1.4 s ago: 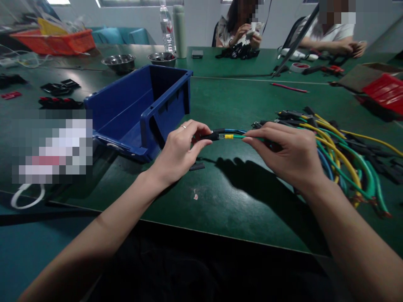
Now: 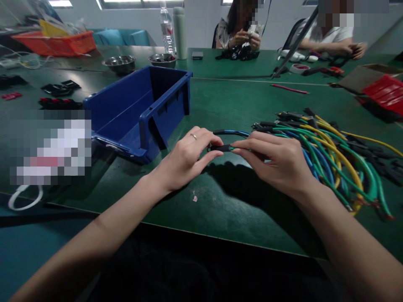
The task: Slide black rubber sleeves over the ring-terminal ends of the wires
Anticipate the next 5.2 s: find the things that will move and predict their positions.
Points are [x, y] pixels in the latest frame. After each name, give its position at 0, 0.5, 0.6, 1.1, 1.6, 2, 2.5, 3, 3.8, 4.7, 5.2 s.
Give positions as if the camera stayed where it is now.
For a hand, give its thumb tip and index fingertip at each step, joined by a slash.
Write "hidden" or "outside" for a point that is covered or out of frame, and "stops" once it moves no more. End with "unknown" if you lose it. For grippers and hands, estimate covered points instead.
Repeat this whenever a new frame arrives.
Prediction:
green-yellow wire with ring terminals: [232, 148] [261, 137] [265, 138] [323, 162] [321, 159] [314, 162] [315, 166] [321, 164] [278, 161] [233, 149] [229, 152]
black rubber sleeve: [220, 148] [243, 137] [245, 136] [305, 123] [378, 106] [370, 106] [358, 107] hidden hidden hidden hidden
black rubber sleeve: [197, 169] [197, 169] [196, 168] [192, 166] [194, 168] [194, 168] [194, 168] [194, 167] [206, 151] [211, 150] [213, 153]
left hand: [222, 155]/[222, 148] [207, 141]/[202, 152] [204, 153]/[199, 159] [200, 173]/[197, 166] [201, 172]/[197, 169] [199, 171]/[196, 169] [200, 172]/[195, 169] [199, 168]/[195, 170] [205, 152]/[195, 165] [208, 148]/[194, 164] [211, 148]/[196, 166]
right hand: [237, 151]/[231, 150] [245, 146]/[256, 141] [249, 143]/[260, 140] outside/[375, 108] [391, 85]/[356, 134] [397, 95]/[348, 134] [370, 92]/[343, 136] [321, 130]/[331, 119] [298, 105]/[280, 103] [236, 152]/[234, 154] [234, 154]/[231, 155]

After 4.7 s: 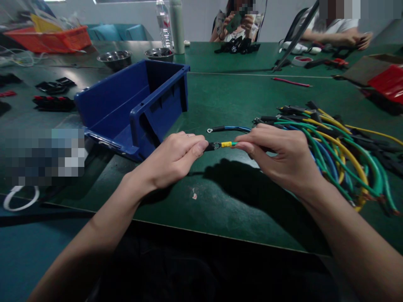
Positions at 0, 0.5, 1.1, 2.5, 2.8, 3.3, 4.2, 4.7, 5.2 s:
green-yellow wire with ring terminals: [233, 144] [229, 147] [226, 148] [225, 152] [231, 146] [227, 150] [227, 147] [220, 155] [217, 160]
black rubber sleeve: [210, 146] [212, 149] [211, 150] [209, 153] [208, 148] [209, 151] [186, 145] stops
black rubber sleeve: hidden hidden hidden hidden hidden hidden [191, 161] [194, 158] [201, 162]
left hand: [207, 144]/[192, 161] [210, 144]/[195, 163] [212, 151]/[203, 160] [217, 159]/[210, 167] [217, 155]/[211, 159] [214, 157]/[210, 157] [192, 164]/[193, 162] [194, 164]/[200, 155] [196, 169]/[203, 157]
right hand: [237, 147]/[234, 150] [234, 149]/[231, 151] [231, 149]/[229, 151] [232, 149]/[227, 153] [240, 145]/[239, 153] [234, 150]/[236, 153] [234, 147]/[234, 149] [227, 157]/[227, 158] [225, 161]/[225, 162]

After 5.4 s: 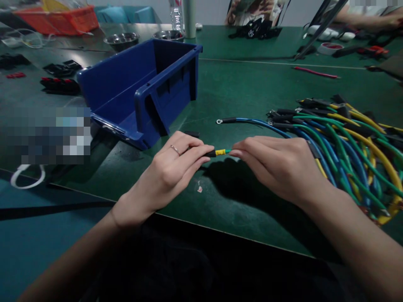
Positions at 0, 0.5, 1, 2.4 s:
green-yellow wire with ring terminals: [227, 152] [227, 154] [224, 155] [242, 157]
black rubber sleeve: [210, 154] [210, 157] [210, 155] [224, 158]
left hand: [203, 160]/[212, 147] [204, 161]/[212, 150] [203, 159]/[211, 153] [206, 167]/[211, 163]
right hand: [235, 154]/[236, 155] [236, 154]/[239, 157] [231, 157]/[236, 162] [232, 159]/[225, 155]

